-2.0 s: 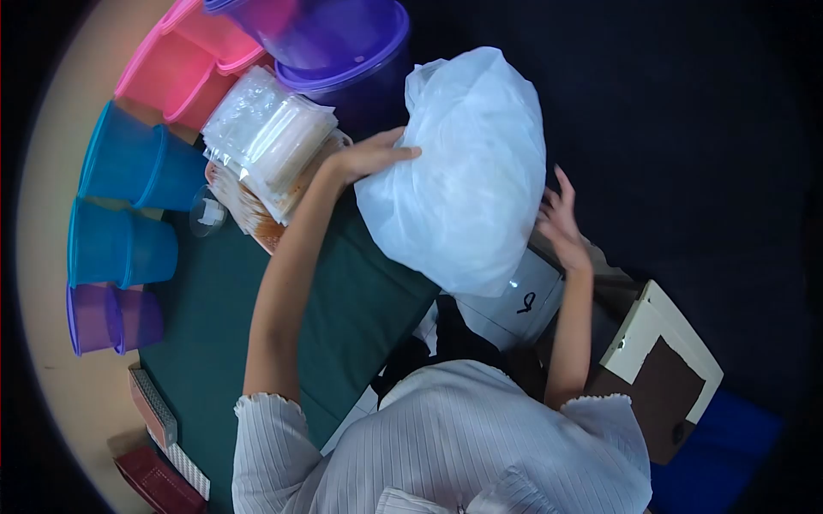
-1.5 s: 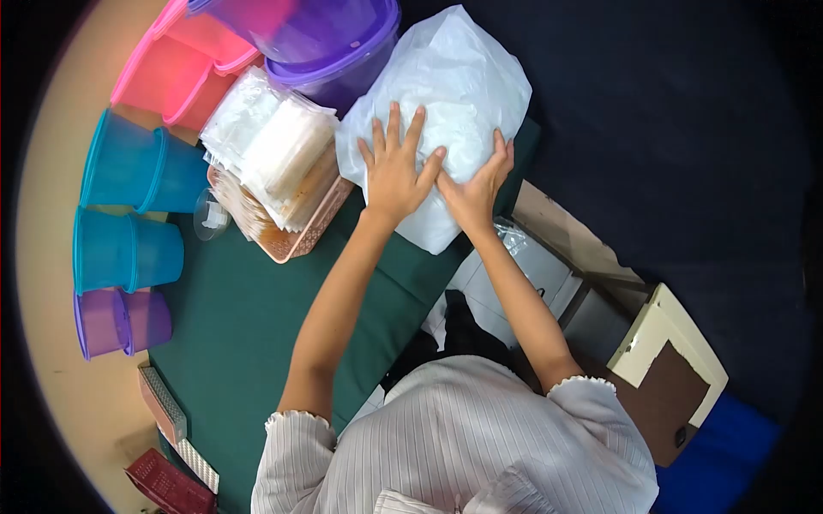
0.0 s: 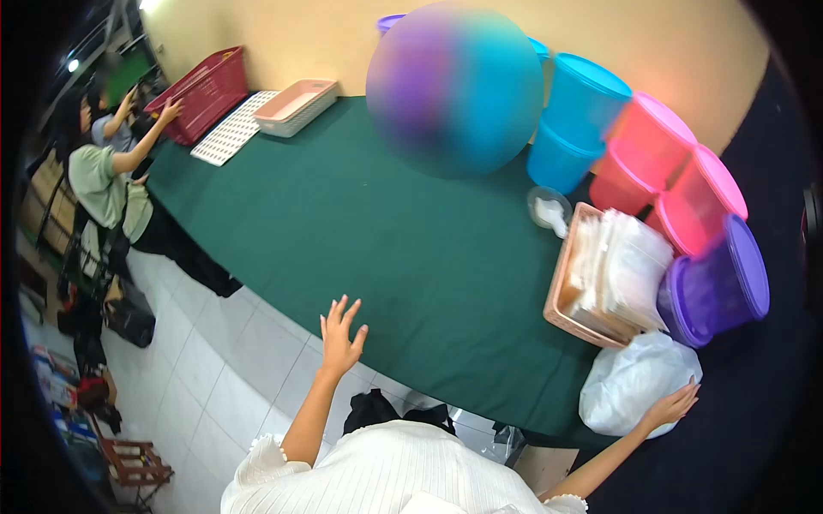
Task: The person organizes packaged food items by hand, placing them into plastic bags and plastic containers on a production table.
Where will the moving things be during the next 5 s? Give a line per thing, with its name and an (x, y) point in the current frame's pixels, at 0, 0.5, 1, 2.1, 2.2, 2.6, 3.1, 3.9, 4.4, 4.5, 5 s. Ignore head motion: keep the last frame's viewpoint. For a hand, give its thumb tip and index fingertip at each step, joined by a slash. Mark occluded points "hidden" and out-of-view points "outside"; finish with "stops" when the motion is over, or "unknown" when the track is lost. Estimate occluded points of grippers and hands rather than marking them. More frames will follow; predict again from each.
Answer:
white plastic bag: (637, 383) (646, 397) (646, 397) (646, 397) (646, 397) (646, 397) (646, 397) (642, 397) (638, 395) stops
left hand: (369, 330)/(363, 303) (267, 334)/(262, 315) (224, 288)/(220, 279) (252, 229)/(256, 219) (261, 241)/(266, 232) (286, 286)/(294, 278) outside (654, 385)/(658, 364) (651, 371)/(644, 353) stops
right hand: (685, 385)/(692, 378) (287, 361)/(280, 338) (350, 210)/(362, 193) (320, 294)/(340, 286) (269, 318)/(279, 311) (376, 431)/(385, 427) (600, 504)/(617, 497) (665, 387)/(671, 379) (663, 374)/(670, 366) (660, 374)/(667, 367) (655, 375)/(661, 368)

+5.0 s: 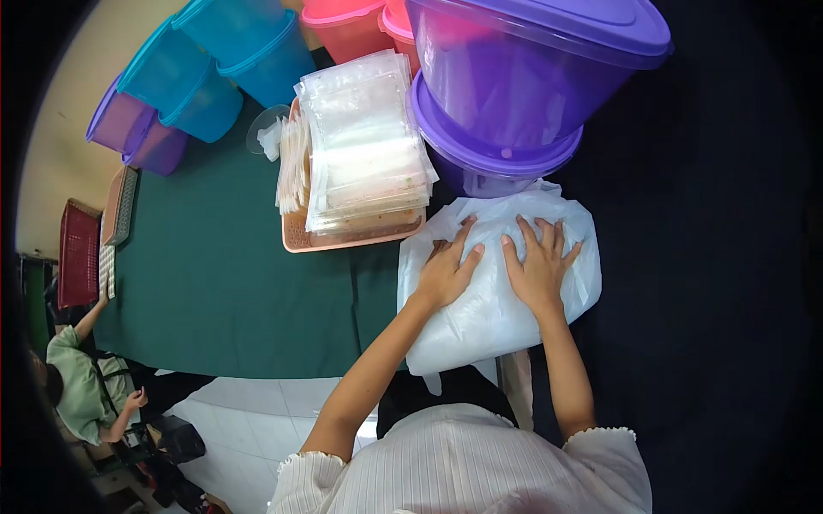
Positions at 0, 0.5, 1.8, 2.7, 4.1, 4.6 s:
white plastic bag: (498, 278) (494, 277) (414, 326) stops
left hand: (480, 248)/(472, 218) (473, 255)/(469, 226) (229, 448)/(230, 442) (162, 376)/(159, 368) (147, 361)/(144, 356) (147, 361)/(145, 356)
right hand: (506, 243)/(522, 221) (507, 241)/(522, 221) (229, 361)/(220, 336) (199, 350)/(195, 325) (154, 364)/(146, 350) (149, 349)/(142, 330)

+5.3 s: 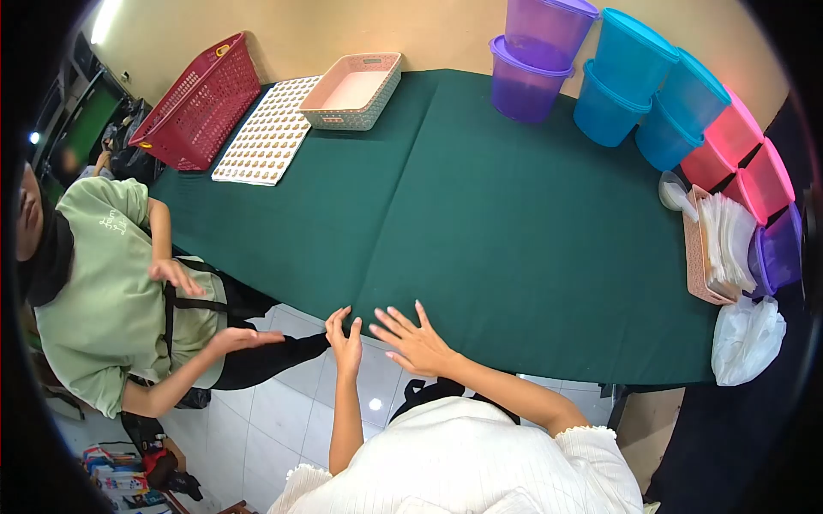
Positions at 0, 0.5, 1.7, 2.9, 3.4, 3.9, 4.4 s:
right hand: (389, 357)/(373, 330) (397, 347)/(393, 315) (441, 322)/(437, 292) (579, 292)/(599, 288) (488, 382)/(474, 374) (722, 284)/(707, 261) (630, 254)/(626, 241)

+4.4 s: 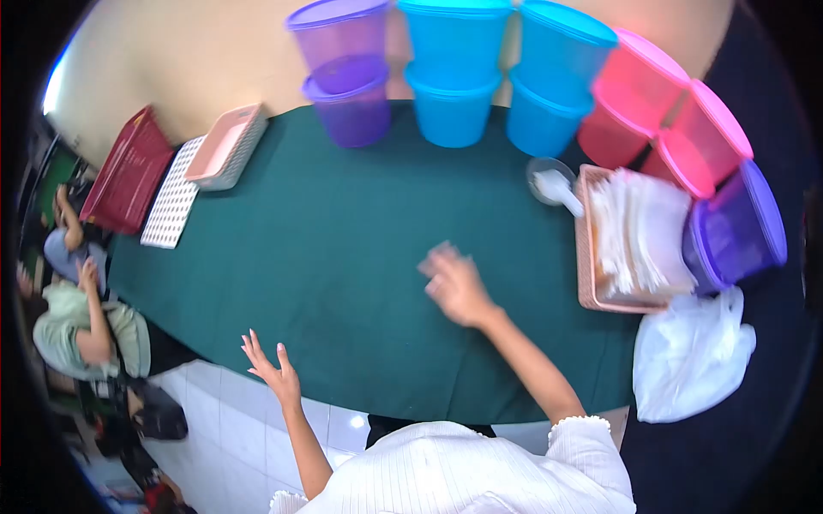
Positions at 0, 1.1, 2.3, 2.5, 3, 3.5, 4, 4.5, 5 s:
left hand: (278, 346)/(251, 332) (222, 395)/(201, 388) (202, 362)/(210, 352) (194, 365)/(207, 353) (203, 361)/(209, 351) (202, 358)/(209, 350) (210, 349)/(214, 352) (203, 354)/(218, 354) (201, 352)/(217, 350)
right hand: (431, 286)/(430, 269) (240, 371)/(231, 360) (225, 356)/(219, 332) (229, 396)/(229, 388) (238, 387)/(227, 369) (232, 397)/(232, 391) (241, 306)/(242, 309) (305, 161)/(321, 146) (304, 200)/(314, 196)

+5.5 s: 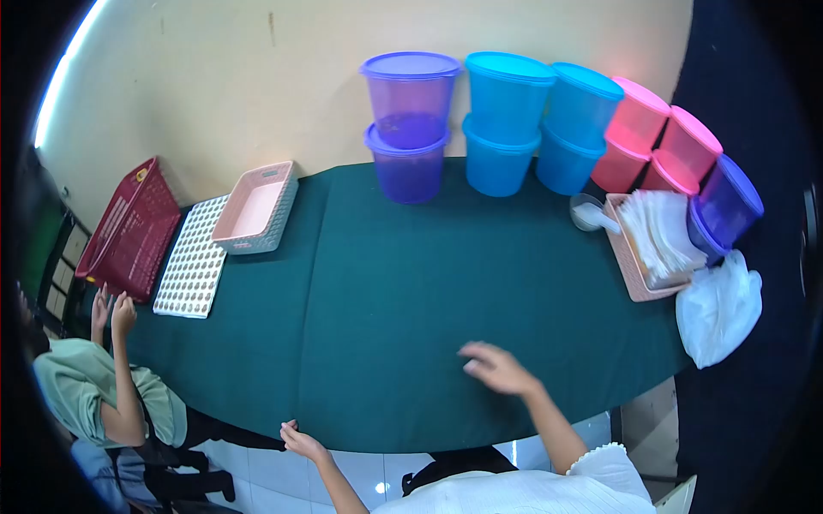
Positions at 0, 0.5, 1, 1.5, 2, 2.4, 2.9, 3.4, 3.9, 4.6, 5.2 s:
left hand: (281, 425)/(295, 422) (362, 398)/(344, 396) (517, 388)/(502, 382) (512, 397)/(497, 393) (496, 406)/(474, 399) (421, 437)/(395, 437) (402, 418)/(376, 424) (400, 422)/(377, 424) (398, 420)/(379, 420) (398, 425)/(385, 423) (303, 489)/(294, 481)
right hand: (469, 367)/(463, 354) (501, 442)/(489, 435) (668, 357)/(675, 343) (635, 384)/(641, 363) (641, 349)/(651, 332) (597, 303)/(600, 282) (552, 248)/(556, 230) (487, 239)/(489, 225) (532, 430)/(510, 421) (567, 418)/(553, 401) (427, 382)/(418, 357)

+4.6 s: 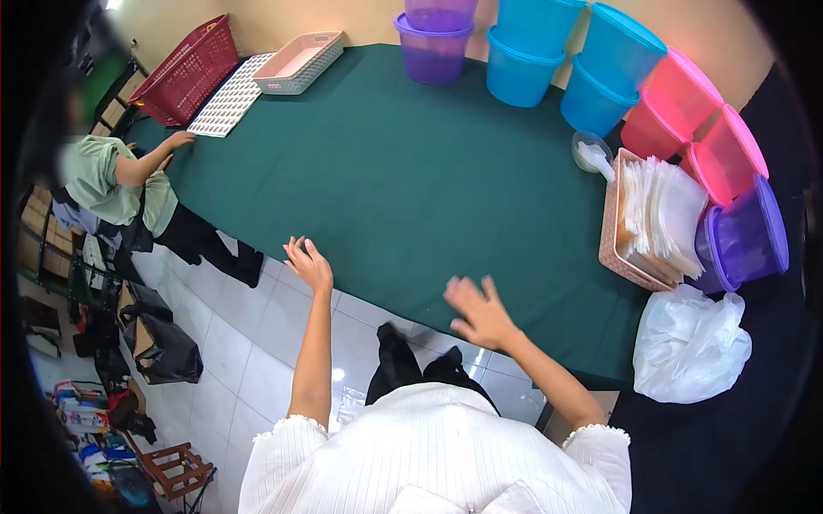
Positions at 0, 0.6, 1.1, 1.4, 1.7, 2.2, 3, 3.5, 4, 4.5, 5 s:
left hand: (307, 241)/(302, 239) (217, 274)/(217, 269) (220, 230)/(225, 222) (226, 208)/(237, 201) (242, 208)/(251, 207) (240, 209)/(251, 209) (374, 225)/(369, 199) (551, 328)/(554, 290) (615, 346)/(620, 312) (482, 293)/(475, 294) (356, 224)/(363, 225)
right hand: (456, 324)/(450, 294) (347, 213)/(351, 189) (300, 181)/(311, 159) (300, 215)/(297, 193) (301, 223)/(306, 198) (442, 239)/(467, 236) (397, 348)/(404, 329) (548, 436)/(547, 425) (539, 457)/(537, 450) (604, 375)/(606, 368) (420, 345)/(410, 333)

